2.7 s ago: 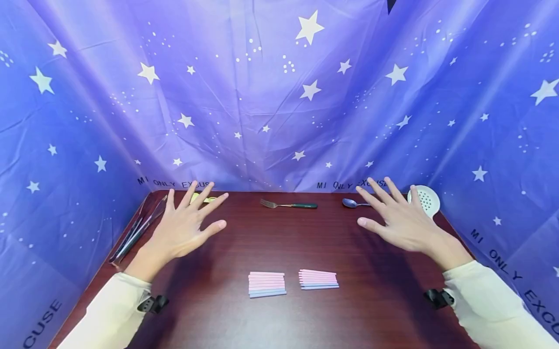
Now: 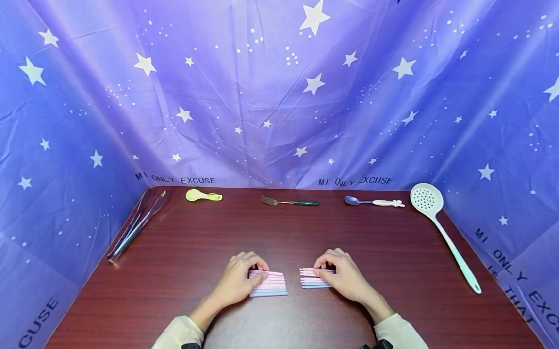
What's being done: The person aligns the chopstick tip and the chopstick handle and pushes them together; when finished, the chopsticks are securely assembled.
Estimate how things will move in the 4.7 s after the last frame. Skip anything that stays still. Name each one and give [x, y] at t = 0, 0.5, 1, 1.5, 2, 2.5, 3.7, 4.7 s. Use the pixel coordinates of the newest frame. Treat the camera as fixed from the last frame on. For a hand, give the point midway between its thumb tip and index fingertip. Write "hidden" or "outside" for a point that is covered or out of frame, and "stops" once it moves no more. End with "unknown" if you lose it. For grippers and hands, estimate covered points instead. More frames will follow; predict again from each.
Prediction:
pink chopstick handle: [266, 272] [264, 268] [268, 239] [274, 234] [275, 236] [276, 238] [275, 243] [275, 247]
pink chopstick tip: [317, 269] [323, 266] [323, 241] [315, 237] [311, 238] [312, 240] [311, 245] [310, 248]
left hand: [270, 276] [270, 270] [273, 243] [279, 237] [281, 240] [281, 242] [288, 247] [288, 251]
right hand: [320, 273] [321, 268] [321, 244] [314, 239] [310, 241] [310, 243] [304, 248] [303, 252]

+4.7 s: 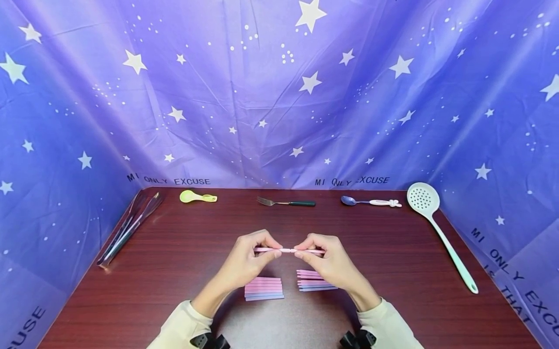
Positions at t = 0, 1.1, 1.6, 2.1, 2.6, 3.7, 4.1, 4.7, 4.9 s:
pink chopstick handle: [272, 250] [269, 247] [252, 245] [211, 228] [204, 222] stops
pink chopstick tip: [307, 251] [308, 247] [291, 245] [244, 216] [232, 211] stops
left hand: [285, 254] [280, 251] [253, 248] [214, 231] [204, 224] [202, 224] [197, 220] [241, 250] [255, 264]
right hand: [300, 255] [303, 251] [309, 248] [316, 252] [316, 264] [313, 276] stops

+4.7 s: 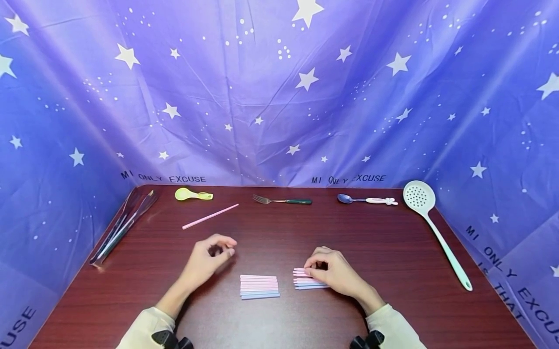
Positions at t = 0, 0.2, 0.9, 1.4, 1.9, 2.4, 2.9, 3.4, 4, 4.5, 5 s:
pink chopstick handle: [259, 276] [259, 276] [259, 276] [258, 276] [255, 275] [256, 250] [264, 235] [266, 236] [267, 238] [267, 240] [266, 242]
pink chopstick tip: [310, 269] [310, 269] [310, 269] [311, 270] [311, 270] [315, 255] [312, 238] [308, 239] [306, 240] stops
left hand: [237, 249] [251, 262] [261, 281] [260, 280] [259, 276] [260, 252] [268, 238] [269, 239] [272, 240] [273, 242] [274, 245]
right hand: [309, 272] [309, 272] [310, 272] [309, 273] [309, 272] [312, 256] [310, 240] [306, 242] [304, 243] [301, 243] [299, 245]

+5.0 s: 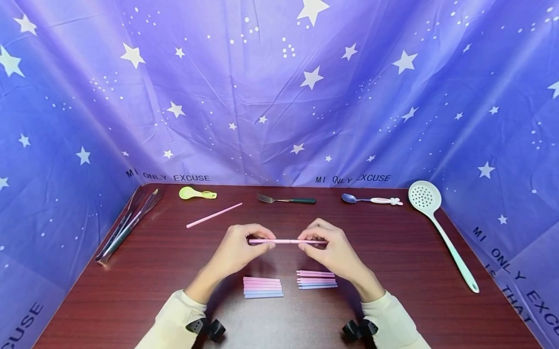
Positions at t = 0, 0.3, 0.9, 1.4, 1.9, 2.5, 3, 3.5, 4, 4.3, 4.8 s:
pink chopstick handle: [270, 241] [270, 240] [275, 242] [274, 241] [263, 246] [226, 228] [208, 222] [205, 226] stops
pink chopstick tip: [308, 242] [308, 242] [311, 242] [310, 242] [302, 243] [257, 220] [237, 210] [233, 215] stops
left hand: [278, 244] [279, 244] [280, 246] [280, 247] [259, 251] [214, 235] [203, 227] stops
right hand: [303, 245] [302, 245] [301, 246] [302, 245] [304, 246] [315, 246] [314, 264] [312, 272] stops

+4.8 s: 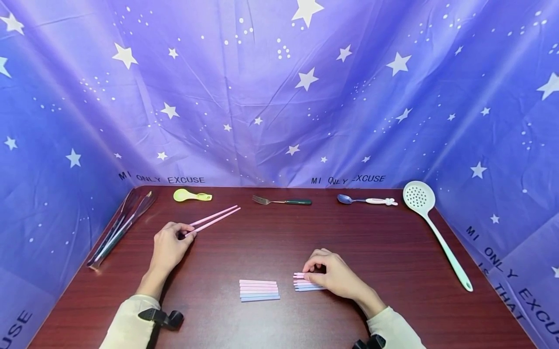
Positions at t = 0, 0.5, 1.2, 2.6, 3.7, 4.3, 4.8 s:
pink chopstick handle: [259, 281] [259, 281] [259, 281] [255, 267] [267, 242] stops
pink chopstick tip: [309, 273] [309, 273] [309, 273] [316, 266] [307, 244] stops
left hand: [195, 233] [214, 233] [259, 278] [259, 269] [270, 244] stops
right hand: [308, 277] [308, 278] [308, 277] [311, 268] [302, 246] stops

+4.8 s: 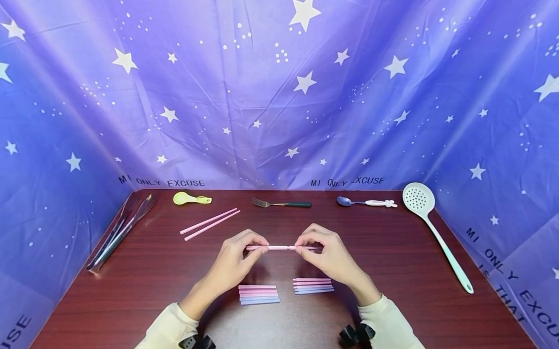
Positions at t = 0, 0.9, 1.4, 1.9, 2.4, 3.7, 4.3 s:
pink chopstick handle: [268, 247] [266, 250] [266, 250] [266, 250] [268, 251] [229, 249] [205, 237]
pink chopstick tip: [305, 248] [302, 249] [302, 250] [302, 250] [302, 249] [267, 244] [236, 224]
left hand: [271, 249] [274, 253] [274, 253] [275, 253] [275, 254] [226, 253] [203, 241]
right hand: [299, 251] [295, 253] [294, 253] [293, 253] [293, 254] [306, 253] [312, 269]

